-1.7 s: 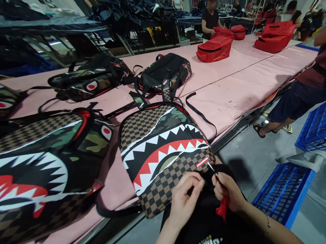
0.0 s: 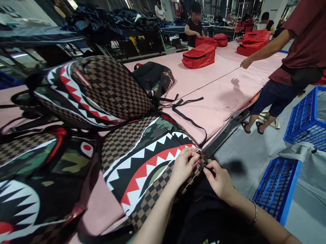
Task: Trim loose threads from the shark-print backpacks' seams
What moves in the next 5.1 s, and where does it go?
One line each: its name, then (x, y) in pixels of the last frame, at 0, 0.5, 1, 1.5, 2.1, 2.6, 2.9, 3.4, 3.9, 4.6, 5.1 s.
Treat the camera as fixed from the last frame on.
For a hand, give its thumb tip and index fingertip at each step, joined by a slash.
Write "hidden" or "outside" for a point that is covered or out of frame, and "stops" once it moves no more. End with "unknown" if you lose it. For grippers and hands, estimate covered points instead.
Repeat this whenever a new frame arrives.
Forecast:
thread snips with red ribbon: (209, 169) (208, 169) (209, 163) (210, 158) (206, 157) (204, 158) (203, 158) (201, 160) (203, 157) (193, 166) (200, 161)
left hand: (196, 154)/(198, 158) (202, 156)/(200, 160) (188, 152)/(190, 155) (174, 180)/(176, 179) (173, 185)/(175, 185) (170, 186)/(173, 185) (171, 186)/(173, 186) (171, 187)/(174, 186) (172, 187)/(174, 186) (173, 186)/(175, 185) (175, 185)/(177, 180)

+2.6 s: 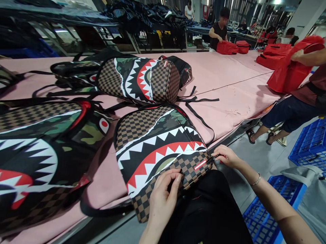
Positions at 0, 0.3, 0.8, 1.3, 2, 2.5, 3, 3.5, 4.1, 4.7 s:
thread snips with red ribbon: (213, 158) (212, 158) (210, 160) (212, 157) (202, 164) (209, 160) (215, 154) (213, 154) (213, 154) (210, 155)
left hand: (178, 179)/(180, 179) (179, 179)/(180, 179) (179, 180)/(181, 180) (180, 180)/(181, 180) (181, 179)/(183, 179) (183, 179)/(185, 174) (190, 190)/(192, 181) (189, 188)/(189, 173) stops
right hand: (215, 158)/(212, 157) (211, 159)/(208, 159) (212, 161)/(207, 160) (214, 157)/(211, 156) (206, 163)/(202, 162) (211, 161)/(208, 161) (216, 157)/(215, 156) (215, 157)/(214, 156) (215, 157)/(214, 156) (210, 158)/(209, 158)

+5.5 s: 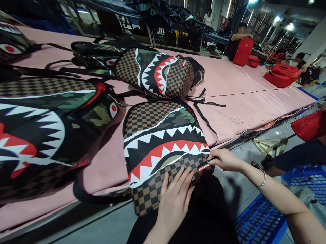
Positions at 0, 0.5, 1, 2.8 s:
checkered shark-print backpack: (166, 154) (165, 158) hidden (160, 164)
thread snips with red ribbon: (208, 162) (206, 163) (204, 138) (211, 148)
left hand: (189, 187)/(194, 173) (179, 187)/(185, 171) unknown
right hand: (210, 163)/(209, 165) (209, 164)/(207, 164) (203, 139)/(202, 138) (205, 147)/(203, 153)

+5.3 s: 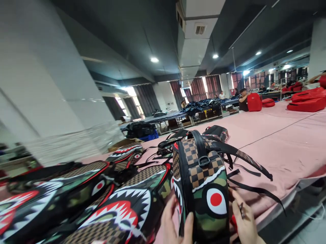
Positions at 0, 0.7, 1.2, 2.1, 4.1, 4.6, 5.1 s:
checkered shark-print backpack: (201, 190) (195, 196) (199, 194) (199, 194) (215, 207) (216, 212) (216, 220)
thread snips with red ribbon: (242, 211) (218, 164) (212, 163) (210, 152) (258, 229) outside outside
left hand: (183, 210)/(168, 196) (181, 187)/(179, 177) (184, 169)/(184, 176) (169, 169)/(170, 182) unknown
right hand: (234, 202)/(228, 191) (207, 166)/(211, 175) (212, 167)/(210, 164) (210, 155)/(212, 155) (249, 230)/(244, 225) outside outside

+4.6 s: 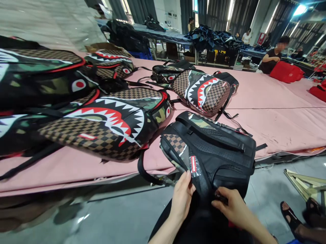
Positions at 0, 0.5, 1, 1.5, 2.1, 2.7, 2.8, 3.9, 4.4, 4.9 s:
checkered shark-print backpack: (210, 155) (209, 160) (208, 162) (206, 157) (200, 159) (199, 161) (198, 162) (195, 165) (188, 167) (184, 169)
thread snips with red ribbon: (219, 197) (205, 183) (178, 169) (177, 168) (173, 181) (184, 163) (183, 169) (172, 164) (156, 171) (148, 181)
left hand: (192, 173)/(196, 171) (179, 190)/(178, 177) (173, 195)/(170, 180) (169, 194)/(169, 181) (160, 201)/(163, 186) (153, 201)/(158, 184) (151, 202)/(156, 184) (144, 206)/(153, 186) (140, 208)/(153, 184) (140, 209)/(151, 185)
right hand: (214, 203)/(216, 206) (203, 183)/(201, 184) (173, 174)/(174, 173) (176, 170)/(178, 175) (172, 181)/(172, 180) (182, 168)/(183, 165) (182, 173)/(183, 169) (174, 164)/(171, 161) (156, 175)/(154, 171) (150, 182)/(151, 180)

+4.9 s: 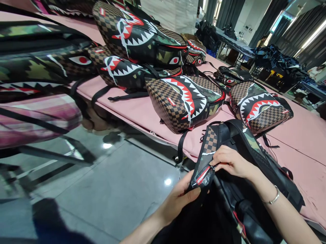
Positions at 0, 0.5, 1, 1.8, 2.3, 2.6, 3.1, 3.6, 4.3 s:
checkered shark-print backpack: (247, 180) (249, 179) (252, 175) (256, 181) (258, 181) (256, 181) (255, 183) (255, 185) (251, 183)
thread snips with red ribbon: (211, 167) (207, 175) (228, 178) (223, 198) (221, 196) (224, 193) (227, 181) (229, 180) (225, 169)
left hand: (201, 189)/(205, 171) (208, 198)/(209, 169) (210, 192)/(202, 168) (208, 184)/(206, 189) (212, 186)/(210, 192) (205, 184)/(204, 190) (211, 179)/(211, 183) (189, 170)/(187, 163) (198, 196)/(198, 182)
right hand: (215, 171)/(211, 168) (213, 178)/(209, 175) (231, 182)/(230, 176) (226, 206)/(225, 195) (224, 204)/(223, 193) (226, 198)/(223, 192) (220, 185)/(217, 182) (221, 183)/(220, 184) (222, 174)/(220, 172)

